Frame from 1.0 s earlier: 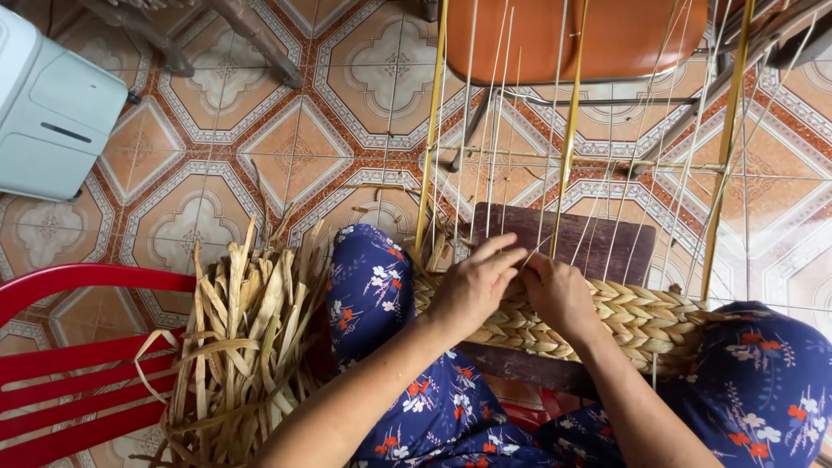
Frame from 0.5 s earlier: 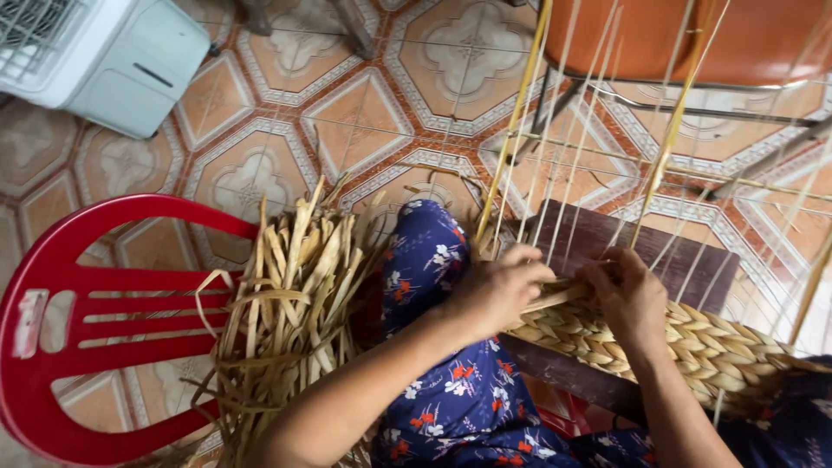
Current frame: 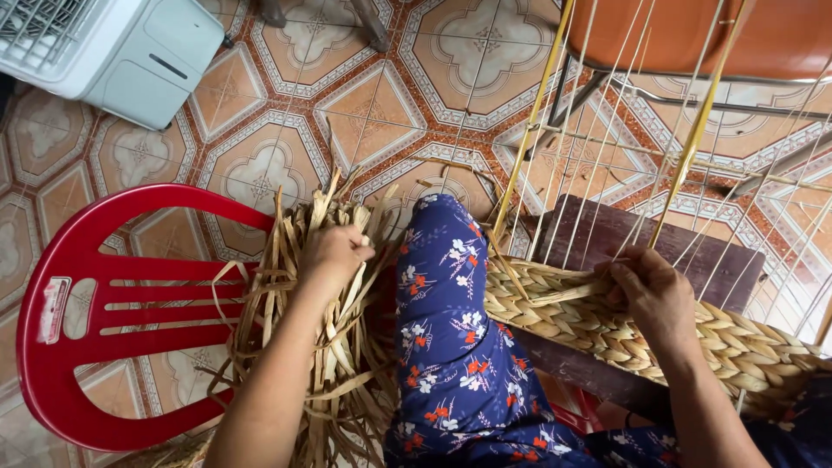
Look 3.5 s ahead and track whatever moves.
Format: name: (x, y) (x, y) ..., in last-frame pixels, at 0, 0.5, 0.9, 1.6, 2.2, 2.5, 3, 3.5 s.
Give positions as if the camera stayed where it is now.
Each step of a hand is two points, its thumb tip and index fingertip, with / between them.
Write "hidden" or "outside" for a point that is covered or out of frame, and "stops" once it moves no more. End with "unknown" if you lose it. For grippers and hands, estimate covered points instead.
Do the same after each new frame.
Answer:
long thin dried water hyacinth strand: hidden hidden hidden hidden hidden (339, 296) (298, 217) (334, 153)
pale flat dried water hyacinth strand: hidden hidden hidden (324, 235) (403, 220) stops
left hand: (370, 249)/(362, 248) (162, 38)/(186, 49) (389, 227)/(378, 223) (295, 187)/(294, 189) (363, 307)/(354, 308) (345, 303)/(341, 302) (192, 125)/(185, 115) (217, 79)/(225, 60)

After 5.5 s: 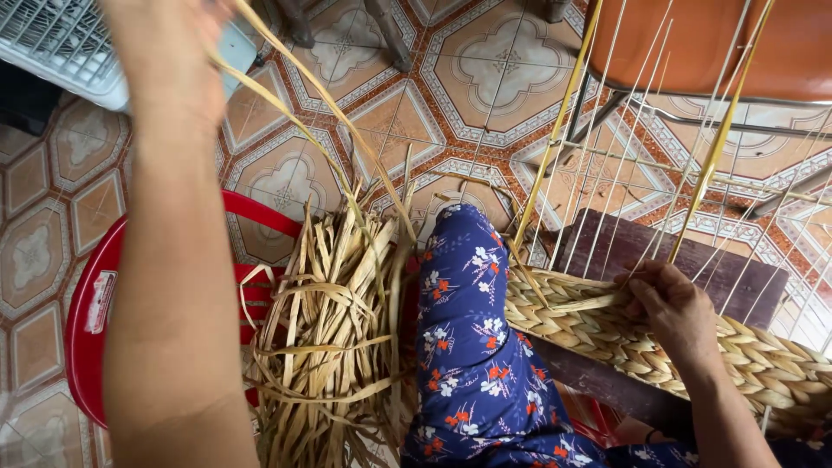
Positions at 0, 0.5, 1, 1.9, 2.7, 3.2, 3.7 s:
long thin dried water hyacinth strand: hidden (439, 184) (482, 271) (545, 229) (590, 241) (557, 204) (514, 219)
right hand: (635, 283)/(630, 271) (673, 268)/(666, 255) (657, 285)/(649, 271) (685, 273)/(688, 264) (633, 265)/(639, 257) (686, 254)/(692, 252) (646, 261)/(650, 258)

